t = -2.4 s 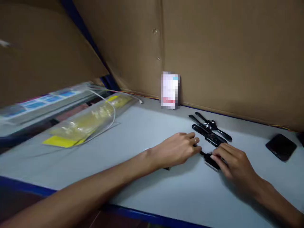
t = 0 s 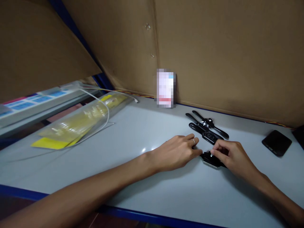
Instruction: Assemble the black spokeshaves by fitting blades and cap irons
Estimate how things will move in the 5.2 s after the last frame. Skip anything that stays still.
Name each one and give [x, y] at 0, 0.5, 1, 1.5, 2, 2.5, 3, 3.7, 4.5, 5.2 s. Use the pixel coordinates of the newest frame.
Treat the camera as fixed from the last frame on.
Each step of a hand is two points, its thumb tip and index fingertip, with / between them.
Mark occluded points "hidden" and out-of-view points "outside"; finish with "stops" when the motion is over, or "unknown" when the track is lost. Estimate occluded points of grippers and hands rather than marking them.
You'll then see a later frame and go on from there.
left hand: [191, 151]/[195, 154] [192, 151]/[195, 154] [191, 151]/[196, 154] [190, 151]/[196, 154] [190, 152]/[196, 155] [191, 152]/[197, 154] [191, 152]/[196, 154] [189, 152]/[202, 152] [188, 154]/[202, 153] [189, 153]/[201, 154]
right hand: [211, 151]/[215, 157] [212, 147]/[217, 158] [212, 150]/[216, 157] [210, 149]/[208, 150] [211, 153]/[211, 158] [211, 150]/[217, 163] [211, 151]/[224, 167] [217, 153]/[220, 160] [226, 166]/[226, 166] [225, 166]/[227, 166]

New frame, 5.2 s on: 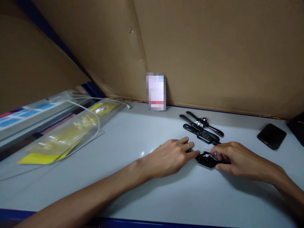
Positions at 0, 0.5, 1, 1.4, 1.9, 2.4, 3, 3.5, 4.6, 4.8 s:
left hand: [185, 155]/[197, 155] [190, 166]/[201, 159] [190, 164]/[198, 161] [190, 165]/[198, 161] [189, 165]/[197, 160] stops
right hand: [221, 164]/[222, 164] [218, 165]/[213, 166] [218, 165]/[213, 166] [217, 162]/[214, 164] [216, 164]/[214, 167] [214, 162]/[206, 163] [213, 166]/[198, 166] [215, 162]/[205, 164] [218, 166]/[212, 167] [218, 165]/[213, 167]

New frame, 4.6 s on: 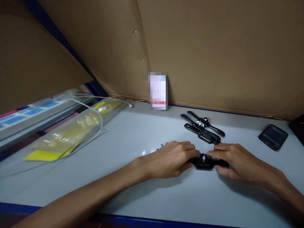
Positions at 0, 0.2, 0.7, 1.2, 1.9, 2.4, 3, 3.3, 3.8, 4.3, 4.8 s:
black spokeshave with fitted blade: [204, 162] [204, 162] [204, 162] [203, 163] [202, 163] [204, 162] [204, 162] [205, 163] [205, 163] [206, 161] [206, 149]
left hand: [190, 164]/[197, 160] [190, 164]/[197, 160] [190, 164]/[195, 161] [191, 164]/[195, 161] [190, 163]/[193, 161] [189, 164]/[195, 160] [193, 162]/[191, 163] [192, 162]/[191, 165] [192, 162]/[191, 166] [192, 161]/[191, 159] [194, 147]/[193, 149]
right hand: [219, 165]/[213, 167] [219, 165]/[214, 166] [220, 165]/[213, 166] [207, 158]/[203, 156] [203, 157]/[209, 162] [215, 147]/[217, 154] [221, 164]/[218, 165] [221, 166]/[216, 166] [222, 168]/[218, 167] [222, 165]/[217, 164] [219, 151]/[217, 153]

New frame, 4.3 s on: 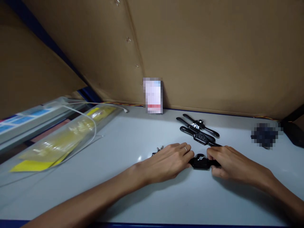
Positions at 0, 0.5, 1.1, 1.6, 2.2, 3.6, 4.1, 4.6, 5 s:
black spokeshave with fitted blade: [201, 162] [201, 150] [224, 127] [218, 129] [209, 127] stops
black spokeshave body: [201, 138] [201, 138] [201, 138] [201, 138] [202, 139] [208, 152] [212, 155] [185, 164] [185, 164]
slotted steel blade: hidden hidden [155, 167] [155, 167] [155, 167] [176, 133] [179, 137] [181, 138] [188, 138]
black cap iron: hidden hidden hidden [160, 156] [160, 156] [177, 130] [181, 135] stops
left hand: [188, 163]/[187, 162] [189, 149]/[188, 151] [177, 131]/[184, 127] [174, 129]/[180, 123] [168, 123]/[175, 117] [163, 118]/[171, 111] [167, 122]/[176, 116] [165, 120]/[174, 114] [168, 124]/[177, 120]
right hand: [217, 166]/[212, 165] [214, 152]/[213, 154] [229, 133]/[231, 136] [226, 134]/[225, 133] [220, 148]/[216, 148] [179, 138]/[175, 135] [217, 161]/[214, 158] [186, 141]/[181, 137] [187, 133]/[191, 135]

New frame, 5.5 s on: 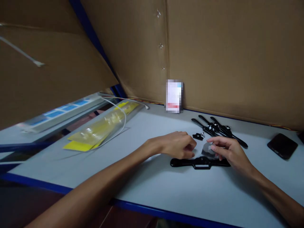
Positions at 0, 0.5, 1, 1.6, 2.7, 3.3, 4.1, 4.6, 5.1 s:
slotted steel blade: [208, 150] [203, 158] [203, 159] [204, 159] [204, 159] hidden hidden hidden hidden
black cap iron: [198, 136] [198, 136] [198, 136] [198, 136] [199, 139] [205, 159] stops
small silver thumbscrew: [203, 134] [203, 134] [203, 134] [203, 134] hidden hidden hidden hidden [209, 147]
left hand: [189, 154]/[184, 156] [183, 162]/[185, 162] [183, 159]/[187, 161] [194, 136]/[196, 136] [199, 137]/[198, 140] [204, 155]/[205, 160] [195, 143]/[199, 146] [189, 162]/[190, 162] [205, 148]/[202, 149]
right hand: [209, 147]/[205, 143] [207, 154]/[203, 156] [206, 153]/[203, 156] [214, 143]/[210, 146] [217, 144]/[210, 146] [220, 142]/[215, 144] [225, 142]/[222, 146] [218, 144]/[218, 148] [213, 143]/[213, 148]

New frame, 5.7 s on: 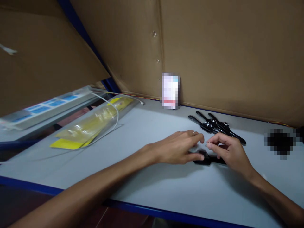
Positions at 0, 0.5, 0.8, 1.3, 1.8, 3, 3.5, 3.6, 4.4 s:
small silver thumbscrew: [207, 145] [201, 152] [201, 150] [201, 151] [204, 153] [204, 151] [203, 152] [203, 152] [206, 153]
left hand: [202, 157]/[201, 148] [190, 159]/[194, 158] [189, 156]/[191, 156] [192, 159]/[192, 156] [194, 160]/[193, 158] stops
right hand: [207, 145]/[207, 148] [202, 151]/[204, 157] [203, 149]/[203, 156] [204, 149]/[206, 155] [204, 154]/[203, 157] [205, 147]/[208, 156] [205, 152]/[200, 155] [205, 152]/[199, 156] [207, 147]/[206, 151]

